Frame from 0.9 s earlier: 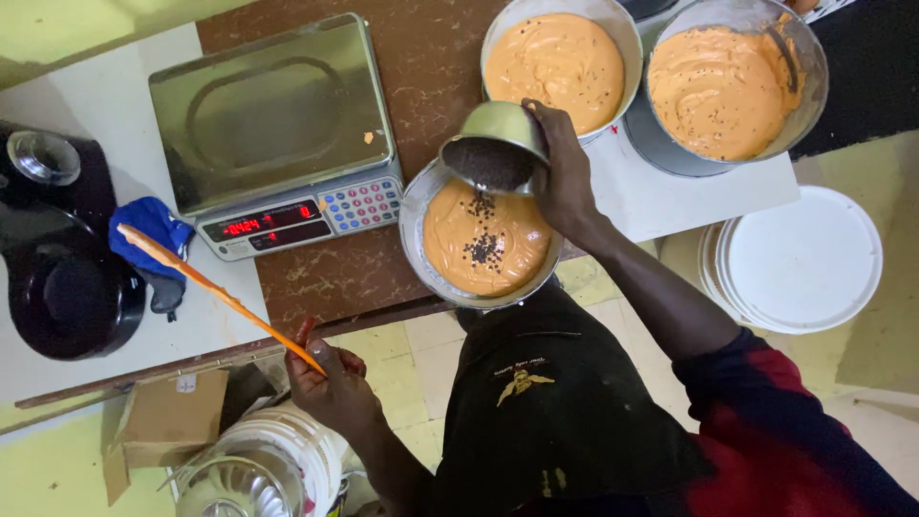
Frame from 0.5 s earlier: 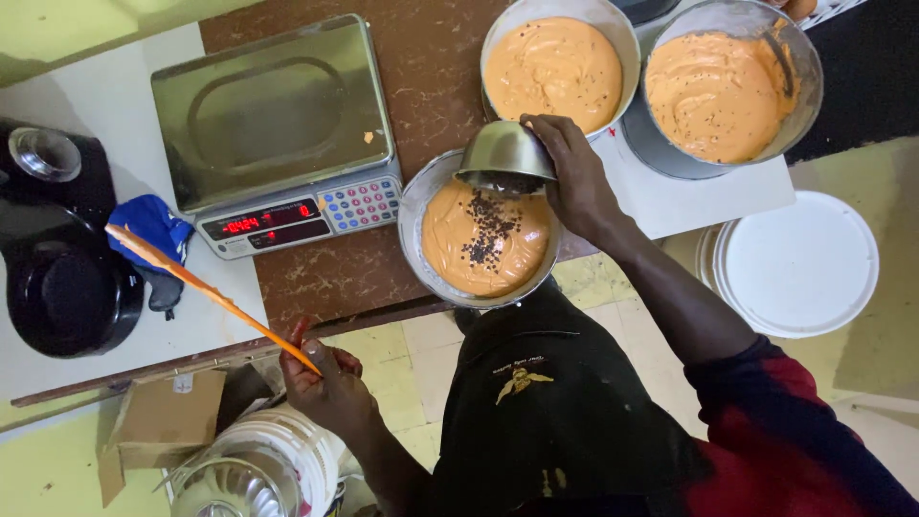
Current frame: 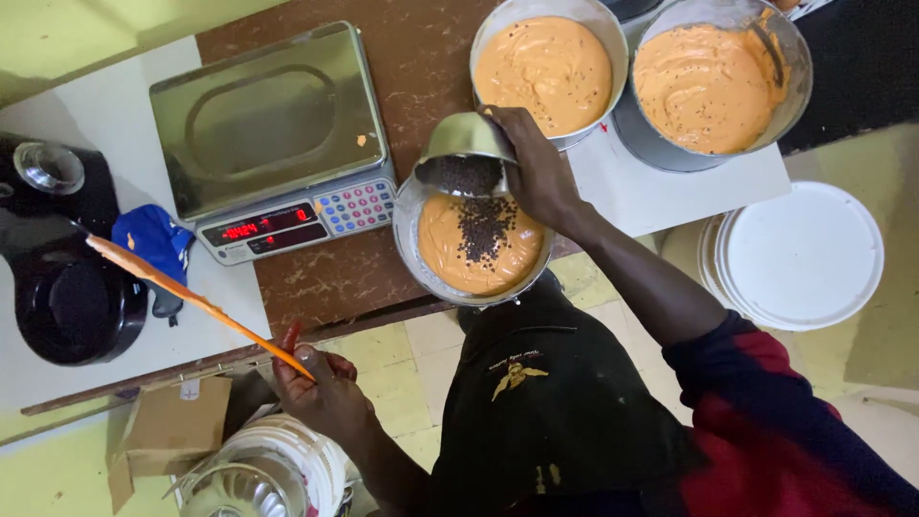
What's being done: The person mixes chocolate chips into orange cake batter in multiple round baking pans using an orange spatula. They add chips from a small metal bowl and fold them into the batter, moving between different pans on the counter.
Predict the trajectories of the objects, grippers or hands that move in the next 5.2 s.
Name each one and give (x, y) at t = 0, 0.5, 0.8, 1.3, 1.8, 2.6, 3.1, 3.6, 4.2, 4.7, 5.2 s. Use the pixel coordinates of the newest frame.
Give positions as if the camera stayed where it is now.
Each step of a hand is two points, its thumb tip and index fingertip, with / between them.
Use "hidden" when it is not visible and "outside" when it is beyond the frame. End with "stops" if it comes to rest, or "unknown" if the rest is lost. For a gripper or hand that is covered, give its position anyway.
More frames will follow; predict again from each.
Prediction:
small metal bowl: (465, 155) (426, 174) (420, 199) (493, 192) (509, 181) (503, 222) (492, 137) (314, 108) (276, 104) stops
orange spatula: (198, 303) (190, 320) (187, 327) (195, 317) (201, 316) (216, 297) (199, 315) (221, 328) (365, 268) (434, 242) (432, 260)
chocolate chips: (475, 204) (468, 225) (454, 234) (481, 239) stops
left hand: (297, 348)/(296, 327) (293, 358)/(293, 340) (294, 363)/(292, 350) (297, 358)/(297, 339) (302, 356)/(303, 336) (313, 344)/(311, 327) (299, 349)/(298, 332) (300, 359)/(302, 342) (350, 333)/(358, 332) (411, 305)/(407, 273) (434, 345)/(419, 319)
right hand: (512, 159)/(487, 113) (464, 174)/(438, 130) (452, 192)/(431, 159) (538, 189)/(498, 156) (548, 178)/(514, 142) (527, 203)/(501, 186) (544, 153)/(532, 101) (357, 101)/(348, 91) (525, 177)/(539, 158) (546, 262)/(560, 233) (552, 222)/(557, 189)

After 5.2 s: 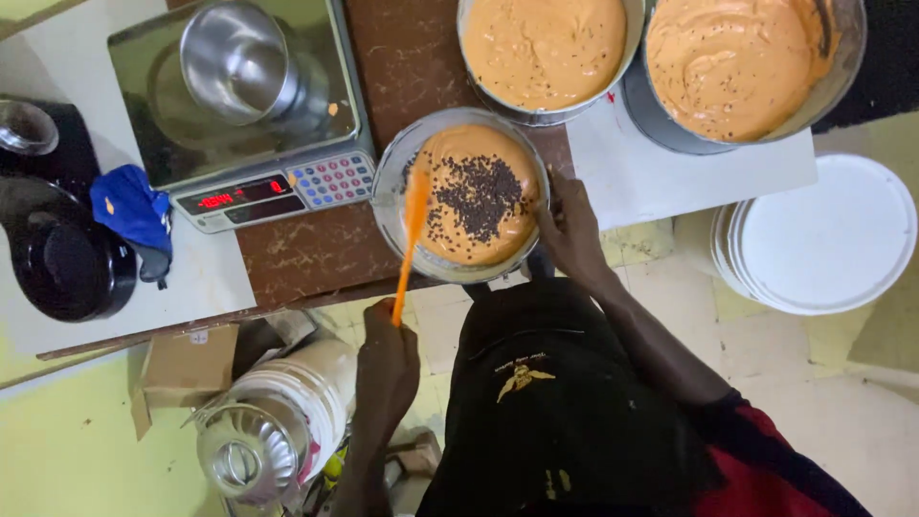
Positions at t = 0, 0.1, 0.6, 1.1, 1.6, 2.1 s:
orange spatula: (411, 241) (429, 240) (470, 237) (482, 245) (434, 226) (446, 240)
chocolate chips: (477, 195) (480, 197) (479, 204) (473, 214) (479, 217) (482, 220)
left hand: (408, 329)/(396, 301) (418, 323)/(413, 288) (442, 317)/(444, 272) (442, 308)/(452, 275) (414, 289)/(419, 268) (419, 301)/(424, 278)

